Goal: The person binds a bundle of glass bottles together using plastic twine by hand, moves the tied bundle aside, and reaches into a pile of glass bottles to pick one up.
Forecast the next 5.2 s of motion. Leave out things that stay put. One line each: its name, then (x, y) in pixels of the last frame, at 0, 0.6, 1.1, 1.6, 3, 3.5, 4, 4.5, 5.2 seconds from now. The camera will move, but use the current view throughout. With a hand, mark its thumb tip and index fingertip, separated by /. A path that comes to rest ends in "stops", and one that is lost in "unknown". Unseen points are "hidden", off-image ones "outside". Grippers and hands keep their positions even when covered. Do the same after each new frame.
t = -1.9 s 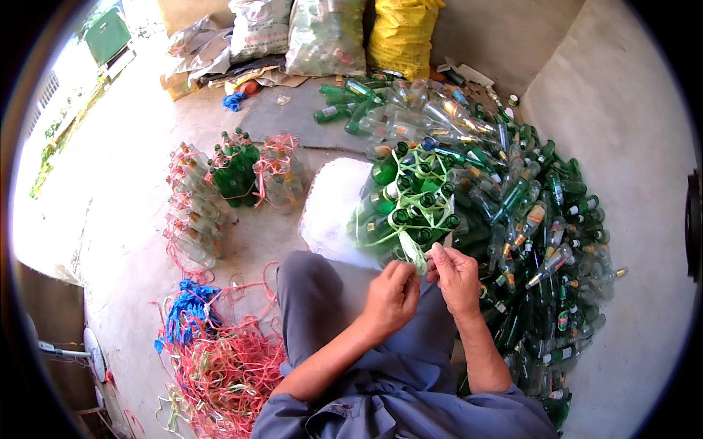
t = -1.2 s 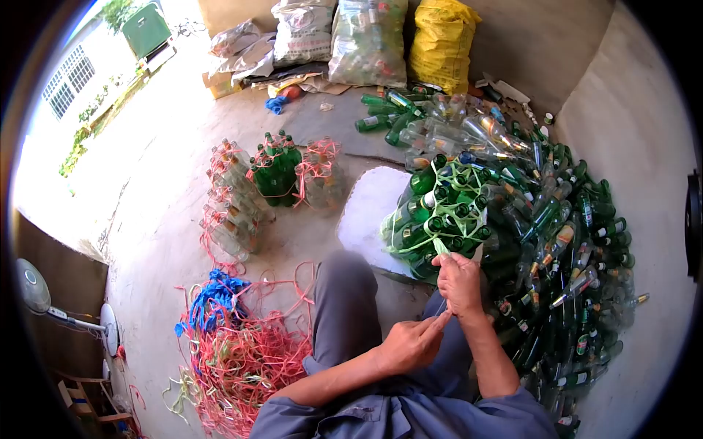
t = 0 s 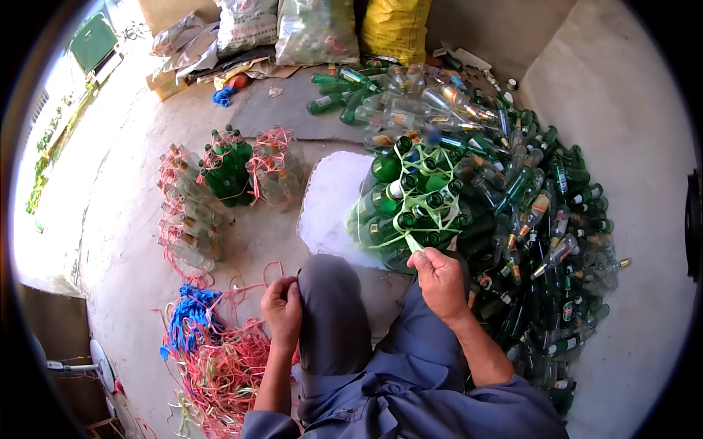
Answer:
bundle of green glass bottles tied with green twine: (409, 204) (428, 194) (424, 201) (388, 196) (257, 216) (203, 244) (249, 268) (225, 227) (226, 228)
left hand: (292, 284)/(294, 282) (406, 248)/(419, 226) (410, 241)/(407, 235) (414, 244)/(411, 236) (236, 242)/(231, 245) (201, 277)/(202, 287) (233, 291)/(234, 299) (208, 251)/(210, 257) (202, 253)/(205, 250)
right hand: (416, 252)/(414, 265) (424, 247)/(435, 260) (451, 207)/(459, 173) (438, 210)/(419, 152) (274, 213)/(256, 160) (218, 247)/(198, 215) (246, 271)/(240, 248) (226, 233)/(220, 210) (235, 232)/(229, 213)

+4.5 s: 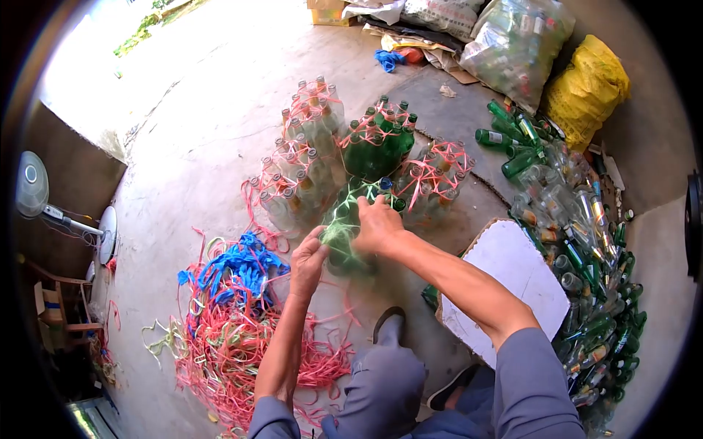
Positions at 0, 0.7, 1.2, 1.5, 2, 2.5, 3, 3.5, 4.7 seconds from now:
left hand: (327, 249)/(325, 255) (309, 235)/(312, 231) (301, 233)/(303, 232) (303, 229)/(306, 231) (306, 214)/(308, 216) (295, 235)/(298, 232) (292, 247)/(297, 243) (332, 306)/(331, 300) (350, 386)/(344, 386)
right hand: (361, 241)/(367, 207) (375, 247)/(378, 220) (463, 302)/(476, 279) (464, 311)/(480, 291) stops

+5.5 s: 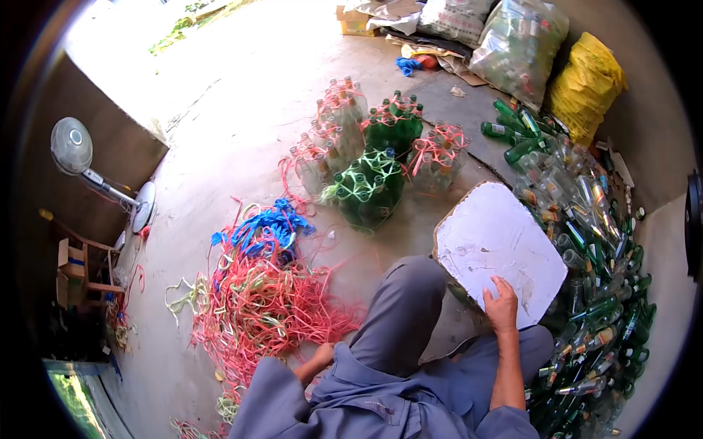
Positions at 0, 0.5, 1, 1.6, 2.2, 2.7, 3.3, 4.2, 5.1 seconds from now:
left hand: (343, 350)/(339, 353) (346, 340)/(346, 340) (341, 279)/(342, 287) (503, 227)/(488, 254) (501, 247)/(496, 253) (512, 259)/(506, 265) (506, 265)/(500, 271) (506, 272)/(501, 276) (528, 274)/(524, 278)
right hand: (487, 290)/(495, 277) (517, 308)/(524, 294) (549, 344)/(553, 343) (468, 380)/(467, 381) (513, 346)/(517, 342) (476, 388)/(474, 392) (469, 388)/(467, 394) (453, 381)/(452, 381) (444, 381)/(443, 383)

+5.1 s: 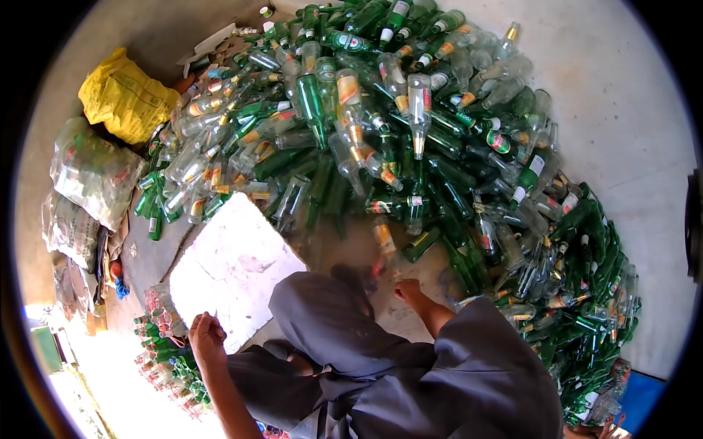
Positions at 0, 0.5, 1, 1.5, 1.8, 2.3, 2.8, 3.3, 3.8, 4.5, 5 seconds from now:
clear unlabelled glass bottle: (291, 201) (291, 201) (291, 201) (291, 201) (291, 201) (291, 201) (291, 201) (295, 204) (300, 207) (188, 269) (176, 281)
left hand: (204, 313)/(207, 320) (211, 302)/(217, 311) (200, 316)/(206, 324) (193, 311)/(200, 319) (194, 310)/(202, 319) (204, 312)/(209, 320) (202, 307)/(209, 316) (196, 315)/(202, 321) (193, 321)/(198, 327) (164, 270)/(167, 263) (160, 285)/(159, 283)
right hand: (395, 290)/(398, 291) (391, 291)/(395, 291) (386, 298)/(389, 297) (388, 298)/(392, 299) (386, 295)/(392, 300) (370, 287)/(376, 287) (284, 207)/(281, 201) (290, 203)/(289, 199) (320, 213)/(319, 198) (225, 281)/(209, 249) (288, 217)/(289, 219)

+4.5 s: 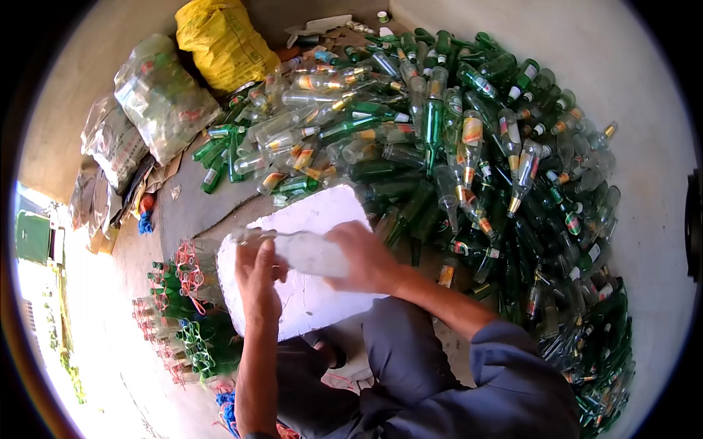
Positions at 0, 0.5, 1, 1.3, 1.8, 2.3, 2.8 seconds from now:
clear unlabelled glass bottle: (301, 251) (260, 255) (266, 246) (264, 244) (264, 245) (270, 248) (262, 246)
left hand: (267, 242)/(266, 233) (235, 252)/(232, 248) (243, 241)/(239, 235) (243, 239)/(237, 232) (244, 242)/(238, 235) (247, 247)/(243, 238) (233, 244)/(232, 239)
right hand: (331, 276)/(329, 237) (393, 230)/(391, 232) (385, 252)/(385, 248) (386, 234)/(387, 242) (385, 244)/(390, 245) (383, 272)/(387, 276) (374, 271)/(376, 271)

